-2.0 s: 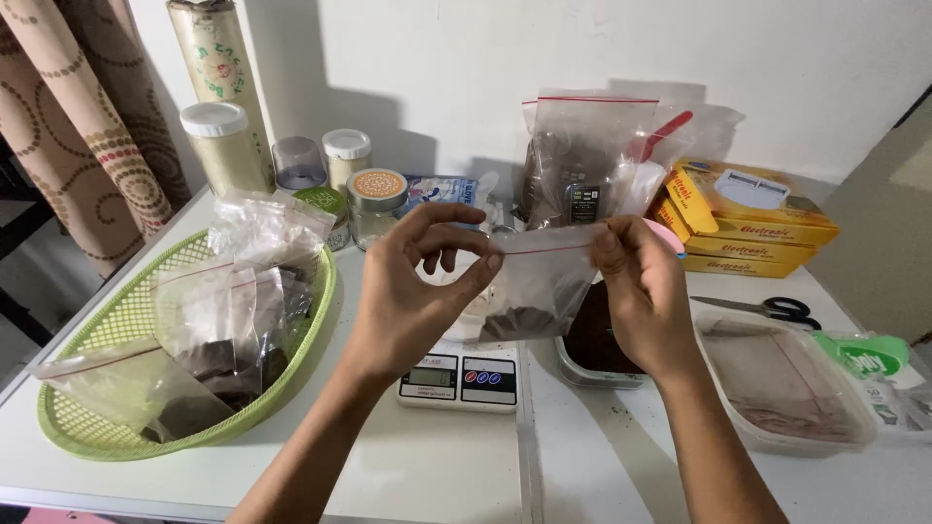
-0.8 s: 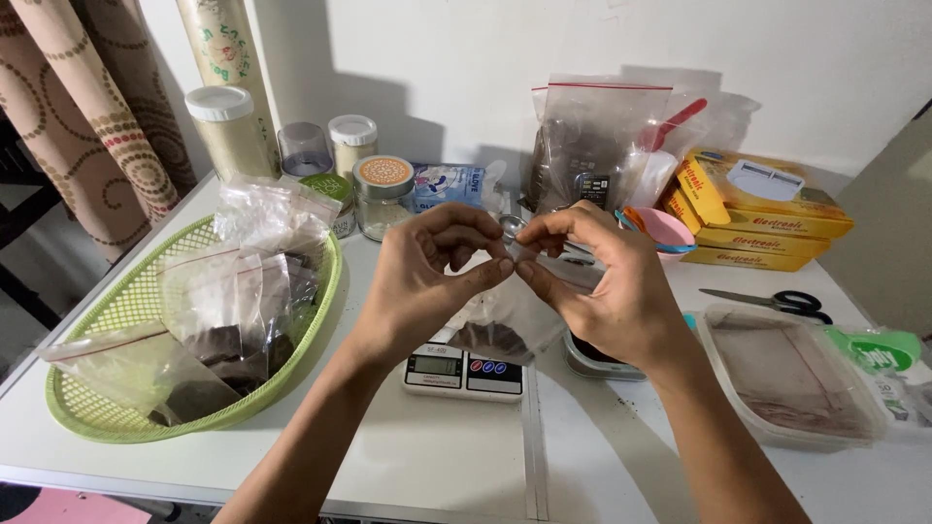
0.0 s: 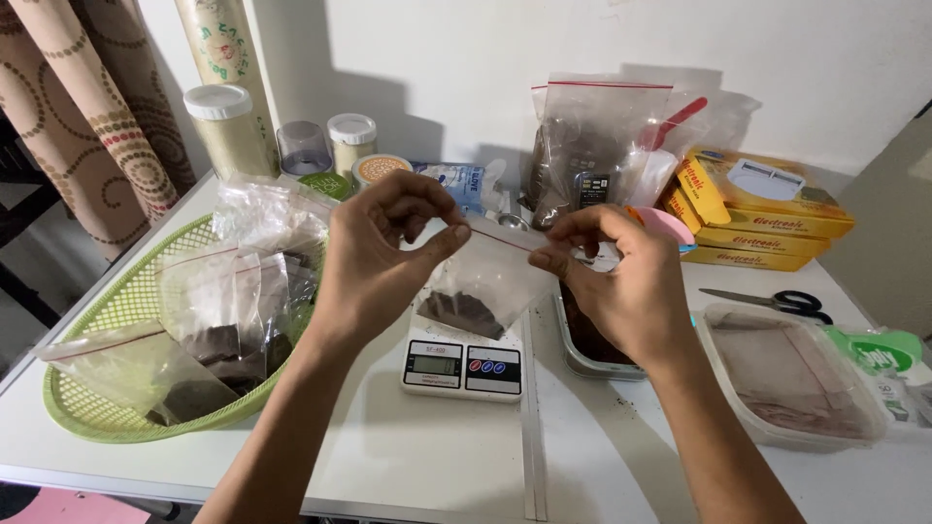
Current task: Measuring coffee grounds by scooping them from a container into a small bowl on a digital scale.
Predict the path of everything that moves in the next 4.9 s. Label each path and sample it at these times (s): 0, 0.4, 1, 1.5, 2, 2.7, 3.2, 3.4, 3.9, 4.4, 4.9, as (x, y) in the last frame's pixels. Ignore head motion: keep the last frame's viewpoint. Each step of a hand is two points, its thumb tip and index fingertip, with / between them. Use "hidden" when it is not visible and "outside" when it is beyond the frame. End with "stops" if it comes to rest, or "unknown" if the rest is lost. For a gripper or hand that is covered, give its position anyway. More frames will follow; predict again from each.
small zip bag of coffee grounds: (481, 282) (415, 259) (224, 263) (222, 297) stops
turquoise plastic spoon: hidden (665, 325) hidden hidden (655, 330) (641, 267) (595, 253) (582, 270) (627, 292) (619, 316) (632, 284)
left hand: (466, 235)/(453, 209) (379, 208)/(367, 180) (153, 226)/(176, 210) (206, 171)/(205, 148) (411, 220)/(420, 215) (403, 265)/(411, 269) (402, 266)/(411, 274) (401, 266)/(411, 275) (404, 266)/(407, 280) (405, 267)/(410, 284) (403, 268)/(412, 287)
right hand: (531, 251)/(552, 235) (498, 245)/(517, 208) (562, 243)/(567, 231) (579, 241)/(573, 277) (670, 308)/(687, 327) (651, 254)/(651, 275) (592, 256)/(592, 264) (590, 276)/(583, 286) (635, 304)/(624, 288) (628, 297)/(623, 311) (652, 268)/(644, 277)

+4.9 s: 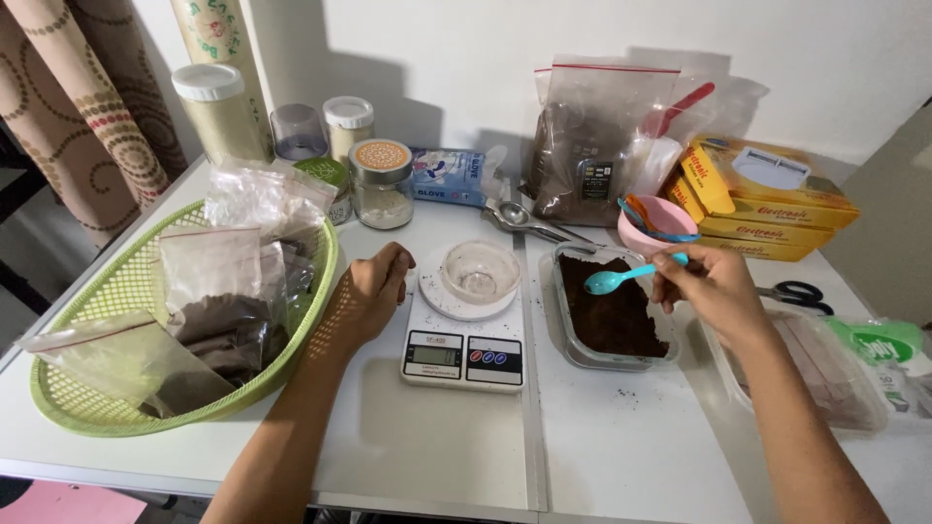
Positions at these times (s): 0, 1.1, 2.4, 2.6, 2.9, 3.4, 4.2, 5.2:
turquoise plastic spoon: (635, 272) (641, 286) (657, 281) (660, 270) (665, 270) (652, 283) (650, 281) (599, 244)
right hand: (655, 256)/(647, 266) (662, 279)/(656, 283) (678, 274)/(673, 282) (683, 265)/(682, 273) (683, 265)/(682, 272) (667, 276)/(660, 282) (674, 276)/(675, 286) (634, 236)/(629, 244)

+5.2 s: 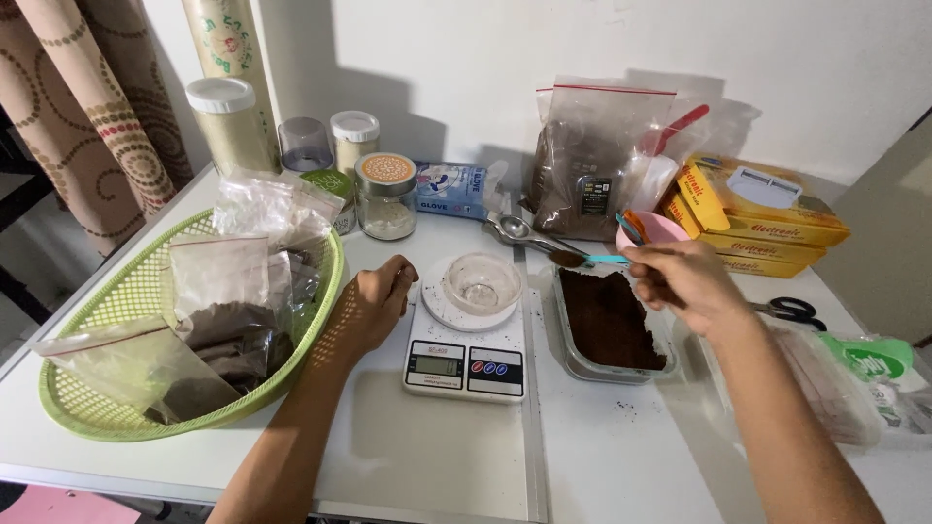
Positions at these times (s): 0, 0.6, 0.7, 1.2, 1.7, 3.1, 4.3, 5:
turquoise plastic spoon: (597, 259) (511, 276) (521, 267) (643, 266) (635, 293) (642, 290) (516, 256) (640, 264)
right hand: (631, 251)/(626, 259) (530, 276)/(522, 276) (544, 271)/(537, 270) (663, 256)/(662, 268) (642, 271)/(643, 286) (656, 271)/(654, 284) (522, 248)/(518, 252) (657, 239)/(651, 266)

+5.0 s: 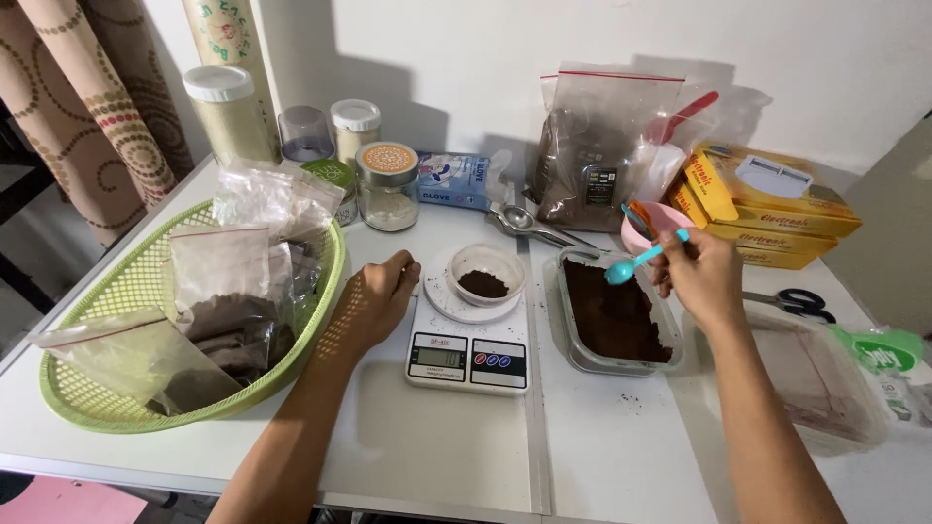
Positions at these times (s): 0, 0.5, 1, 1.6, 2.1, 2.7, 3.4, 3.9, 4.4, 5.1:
turquoise plastic spoon: (647, 255) (629, 285) (653, 280) (653, 282) (648, 283) (650, 282) (637, 267) (555, 248) (568, 244) (626, 278)
right hand: (665, 230)/(658, 257) (636, 266)/(633, 283) (674, 262)/(663, 275) (677, 263)/(668, 275) (675, 264)/(665, 275) (678, 266)/(668, 275) (664, 248)/(658, 261) (582, 234)/(572, 240) (590, 238)/(579, 236) (636, 258)/(632, 283)

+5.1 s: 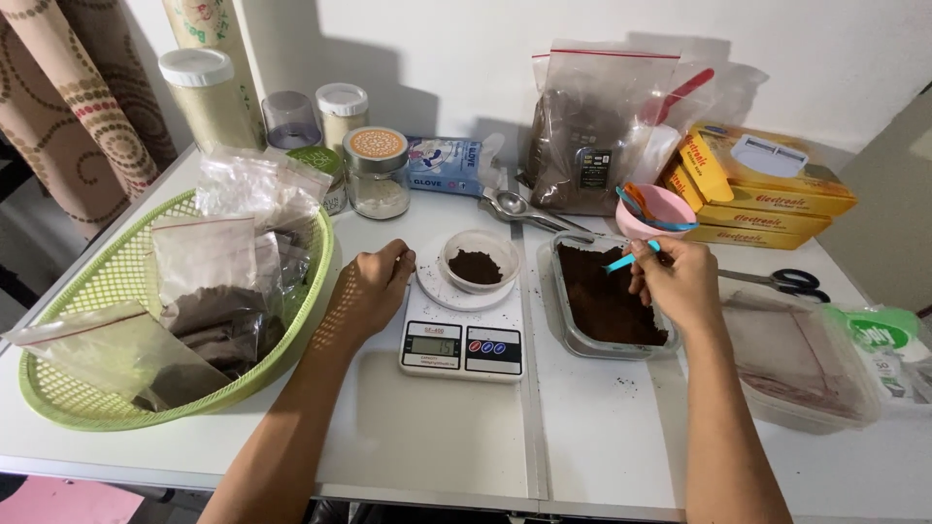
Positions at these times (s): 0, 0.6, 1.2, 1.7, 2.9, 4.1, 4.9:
turquoise plastic spoon: (622, 262) (642, 262) (643, 260) (590, 243) (628, 279) (659, 260) (537, 241)
right hand: (632, 242)/(628, 267) (668, 240)/(654, 260) (672, 239)/(663, 254) (625, 226)/(615, 235) (636, 253)/(631, 277) (681, 237)/(683, 261) (560, 221)/(552, 234)

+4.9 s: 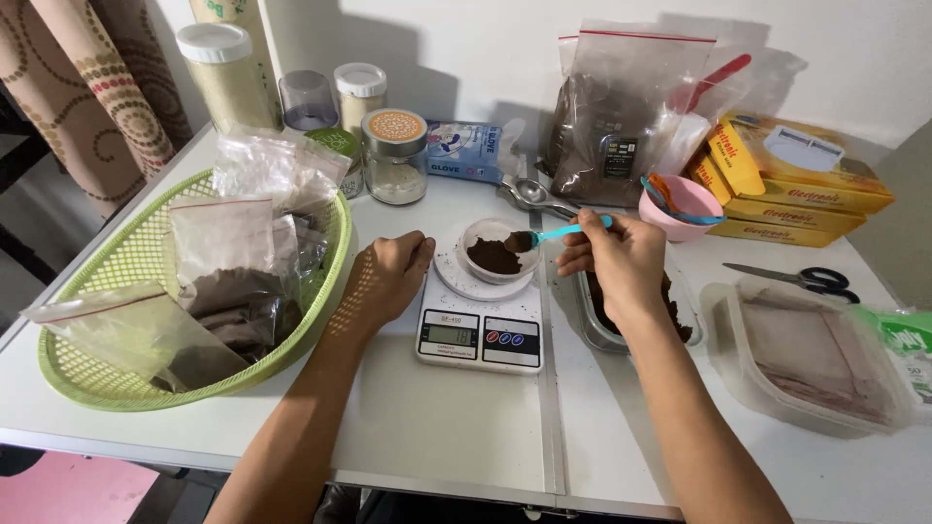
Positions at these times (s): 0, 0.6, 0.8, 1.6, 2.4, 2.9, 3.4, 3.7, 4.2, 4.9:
turquoise plastic spoon: (558, 231) (548, 229) (550, 227) (547, 224) (542, 228) (543, 226) (547, 228) (550, 227) (619, 217) (656, 274)
left hand: (429, 240)/(418, 271) (428, 239)/(419, 272) (427, 240)/(418, 272) (427, 239)/(417, 273) (428, 238)/(416, 271) (425, 239)/(417, 272) (426, 240)/(418, 272) (428, 240)/(419, 270) (426, 237)/(419, 268) (416, 220)/(422, 254)
right hand: (583, 212)/(573, 224) (574, 207)/(561, 222) (576, 203)/(565, 218) (574, 200)/(563, 214) (566, 202)/(554, 217) (569, 203)/(555, 219) (574, 205)/(563, 220) (576, 205)/(567, 220) (656, 193)/(645, 209) (665, 248)/(667, 260)

